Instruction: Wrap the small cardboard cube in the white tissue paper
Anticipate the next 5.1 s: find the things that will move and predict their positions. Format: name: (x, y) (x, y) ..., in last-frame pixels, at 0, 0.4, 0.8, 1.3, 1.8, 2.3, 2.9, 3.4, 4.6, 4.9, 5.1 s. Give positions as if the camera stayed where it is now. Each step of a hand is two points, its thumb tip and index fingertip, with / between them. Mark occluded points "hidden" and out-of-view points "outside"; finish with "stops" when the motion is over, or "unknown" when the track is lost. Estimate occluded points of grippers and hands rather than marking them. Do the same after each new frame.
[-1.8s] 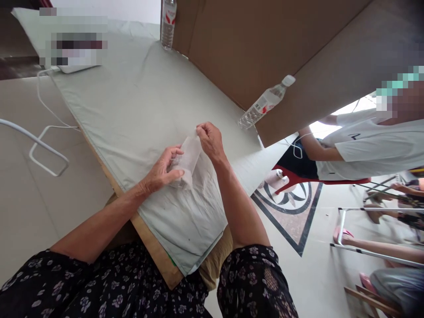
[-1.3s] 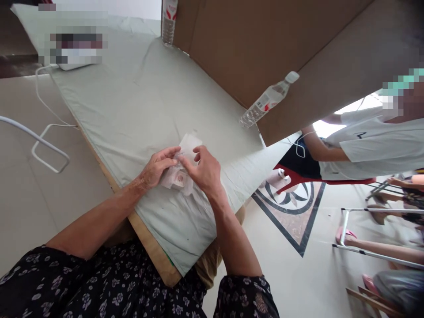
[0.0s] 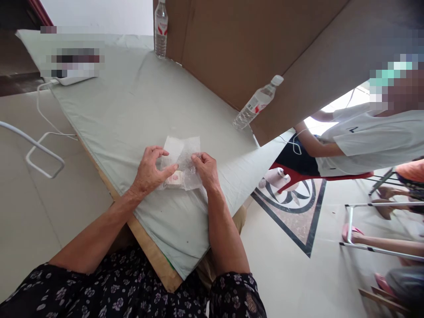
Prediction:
small cardboard cube: (175, 178) (175, 178) (175, 178) (175, 178) (179, 167) (226, 165) (226, 164) (227, 164) (180, 163) stops
left hand: (176, 165)/(169, 157) (163, 157)/(159, 161) (154, 150)/(152, 148) (167, 154)/(168, 146) (172, 185)/(177, 159) (173, 185)/(172, 158) (176, 178)/(173, 154) (175, 179)/(174, 153) (172, 178)/(175, 151) stops
right hand: (192, 155)/(192, 160) (197, 153)/(195, 159) (207, 152)/(209, 148) (199, 166)/(193, 161) (179, 176)/(182, 159) (224, 169)/(232, 158) (180, 169)/(183, 156) (219, 161)/(226, 152) (177, 172)/(178, 153) stops

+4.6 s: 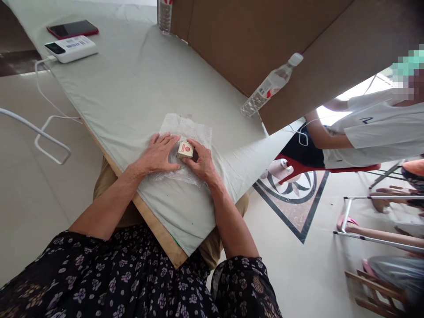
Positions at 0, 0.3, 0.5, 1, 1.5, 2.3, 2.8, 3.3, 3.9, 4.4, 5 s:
small cardboard cube: (185, 150) (186, 151) (186, 151) (185, 152) (188, 150) (186, 156) (173, 156) hidden hidden hidden hidden
white tissue paper: (184, 148) (184, 148) (184, 148) (184, 148) (186, 137) (188, 145) (187, 142) (185, 140) (193, 138) (195, 141) (195, 146)
left hand: (178, 165)/(181, 138) (178, 165)/(181, 138) (178, 163)/(181, 137) (167, 181)/(174, 169) (187, 147)/(181, 147) (184, 153)/(179, 154) (170, 149)/(168, 147) (165, 149)/(155, 142) (174, 148)/(172, 148) (177, 154)/(185, 152) (184, 156)/(187, 154)
right hand: (183, 159)/(184, 140) (183, 159)/(185, 141) (183, 160)/(187, 138) (189, 182)/(184, 177) (194, 147)/(197, 151) (204, 151)/(201, 151) (181, 163)/(179, 155) (181, 160)/(178, 156) (181, 159)/(178, 155) (183, 162)/(180, 159) (204, 162)/(215, 155)

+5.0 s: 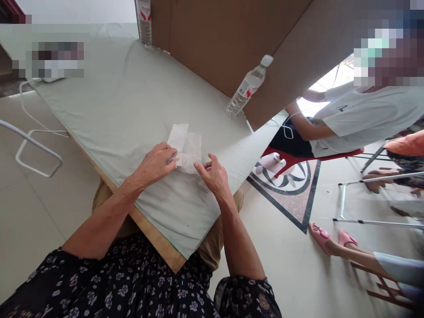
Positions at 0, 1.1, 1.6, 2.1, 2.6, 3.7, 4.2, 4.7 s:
small cardboard cube: hidden hidden hidden hidden hidden (179, 166) (171, 168) (175, 166)
white tissue paper: (184, 148) (179, 142) (180, 148) (179, 148) (179, 147) (180, 158) (175, 163) (175, 158)
left hand: (174, 159)/(177, 157) (174, 162)/(178, 151) (175, 157)/(176, 149) (175, 159)/(179, 152) (175, 159)/(178, 153) (174, 159)/(170, 145) (170, 162)/(175, 153) (176, 161)/(178, 148)
right hand: (195, 163)/(205, 155) (178, 153)/(178, 140) (185, 155)/(183, 139) (177, 142)/(183, 136) unknown

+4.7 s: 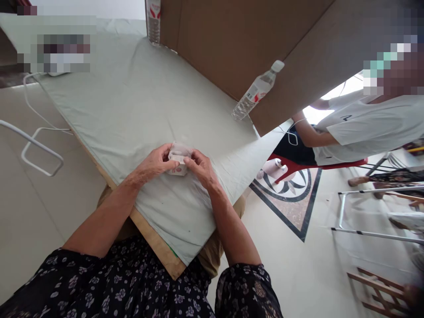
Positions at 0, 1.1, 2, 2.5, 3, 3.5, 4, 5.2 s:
left hand: (180, 164)/(182, 150) (180, 165)/(177, 144) (181, 158)/(178, 143) (178, 152)/(177, 141) (175, 150)/(174, 140) (171, 157)/(169, 137) (170, 159)/(170, 139) (181, 159)/(180, 149)
right hand: (182, 157)/(180, 155) (179, 166)/(180, 159) (183, 151)/(186, 142) (181, 162)/(177, 165) (195, 169)/(193, 165) (180, 173)/(187, 149) (182, 163)/(178, 160) (200, 124)/(199, 127)

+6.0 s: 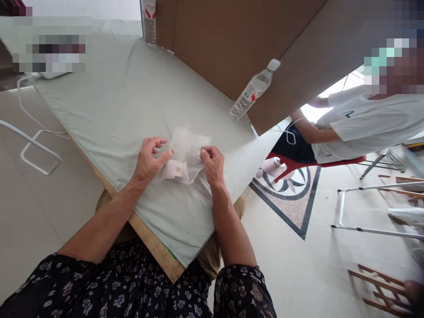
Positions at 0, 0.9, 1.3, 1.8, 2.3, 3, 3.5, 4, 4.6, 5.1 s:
small cardboard cube: (175, 170) (175, 170) (175, 170) (175, 169) (228, 163) (229, 162) (216, 160) (175, 164) stops
white tissue paper: (186, 156) (180, 156) (174, 163) (174, 163) (174, 163) (174, 163) (174, 163) (174, 163) (174, 163) (173, 152)
left hand: (172, 152)/(168, 142) (155, 153)/(158, 149) (165, 160)/(169, 156) (169, 187)/(171, 159) (172, 180)/(169, 153) (170, 185)/(169, 155) (163, 184)/(164, 154) (163, 185)/(165, 155) (153, 197)/(162, 181) (171, 164)/(168, 166)
right hand: (203, 149)/(201, 150) (209, 151)/(213, 143) (183, 185)/(177, 177) (177, 175)/(179, 159) (222, 166)/(233, 154) (210, 172)/(210, 164) (207, 163)/(214, 151) (171, 172)/(171, 155) (181, 196)/(176, 191) (184, 165)/(188, 169)

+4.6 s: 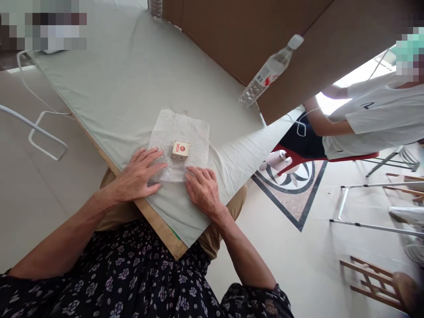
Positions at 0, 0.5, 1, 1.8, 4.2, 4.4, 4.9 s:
white tissue paper: (180, 147) (181, 137) (185, 138) (187, 138) (196, 146) (196, 146) (194, 140)
left hand: (159, 182)/(168, 167) (177, 150)/(175, 152) (181, 150)/(174, 153) (181, 150)/(174, 153) (178, 155)/(180, 155) (181, 155)/(183, 152) (183, 157)/(185, 156)
right hand: (186, 183)/(181, 178) (190, 152)/(194, 156) (187, 150)/(189, 154) (183, 163)/(178, 157) (215, 163)/(217, 158) (203, 163)/(215, 152) (193, 154)/(204, 137)

